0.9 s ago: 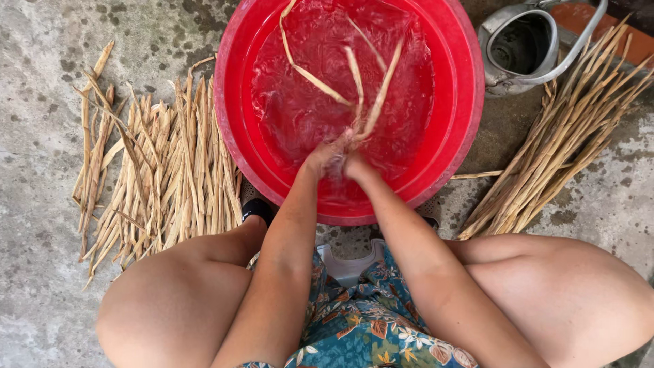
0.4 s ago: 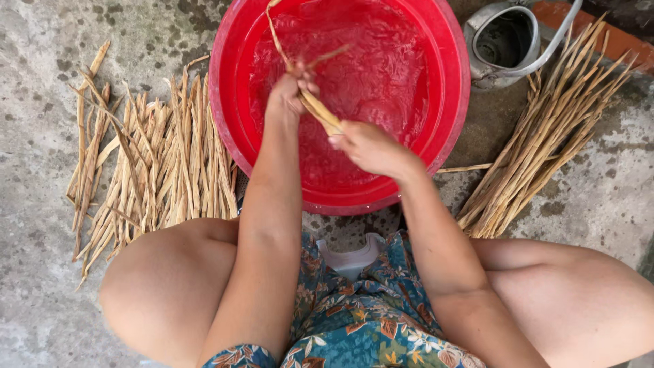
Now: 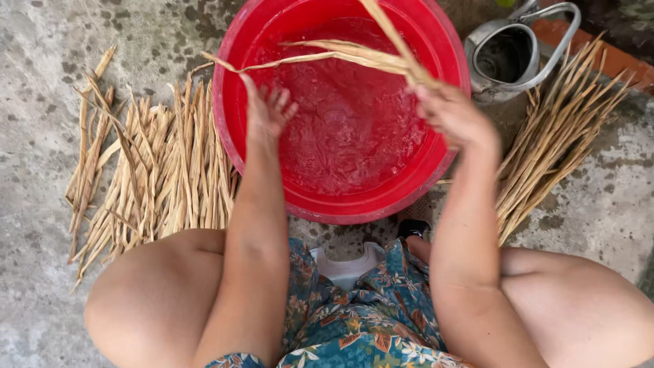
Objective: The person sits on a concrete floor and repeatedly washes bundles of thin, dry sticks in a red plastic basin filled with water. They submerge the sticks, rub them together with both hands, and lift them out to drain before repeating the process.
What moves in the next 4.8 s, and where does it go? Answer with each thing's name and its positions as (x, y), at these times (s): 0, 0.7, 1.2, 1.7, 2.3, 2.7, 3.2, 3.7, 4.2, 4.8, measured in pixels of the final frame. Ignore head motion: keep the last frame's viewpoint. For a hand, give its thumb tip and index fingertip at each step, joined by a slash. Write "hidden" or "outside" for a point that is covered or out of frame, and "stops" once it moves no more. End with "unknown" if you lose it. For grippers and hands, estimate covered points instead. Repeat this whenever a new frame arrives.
bundle of thin dry sticks: (390, 63) (347, 132) (367, 106) outside hidden hidden hidden hidden hidden hidden
bundle of thin dry sticks: hidden hidden hidden hidden hidden hidden hidden (190, 175) (151, 177) (113, 164)
left hand: (244, 75)/(264, 88) (342, 149)/(343, 156) (321, 66)/(330, 68) (354, 65)/(358, 68) outside (110, 68)/(119, 59) (211, 181)/(172, 166) (208, 182)/(191, 182) (177, 183)/(159, 178) (131, 170)/(129, 166)
right hand: (417, 93)/(405, 94) (314, 173)/(315, 179) (411, 130)/(418, 144) outside (481, 225)/(488, 226) (532, 134)/(533, 123) (410, 141)/(403, 113) (418, 118)/(417, 94) (429, 107)/(428, 81) (441, 100)/(442, 75)

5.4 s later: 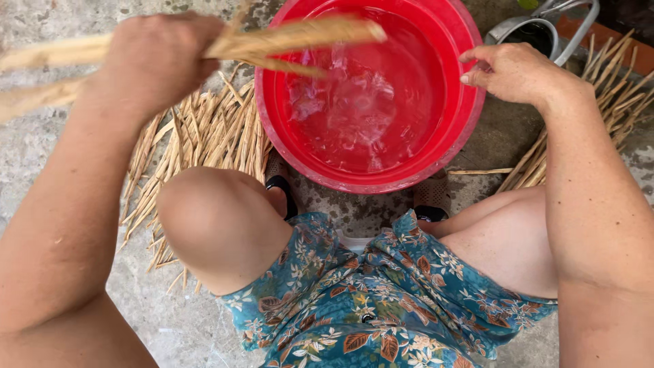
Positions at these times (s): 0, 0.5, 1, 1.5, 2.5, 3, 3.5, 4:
bundle of thin dry sticks: (209, 46) (330, 70) (327, 81) (328, 108) (353, 104) (370, 112) (345, 115) (340, 115)
left hand: (216, 62)/(211, 44) (342, 50)/(344, 21) (318, 101)/(304, 98) (345, 127)/(347, 137) (360, 111)/(370, 114) (371, 169)/(370, 167) (345, 109)/(354, 112) (345, 100)/(356, 106)
right hand: (467, 79)/(466, 56) (466, 87)/(467, 68) (422, 74)/(435, 56) (373, 135)/(376, 144) (360, 116)/(357, 117) (370, 113)/(394, 105) (342, 118)/(342, 118) (341, 116)/(344, 106)

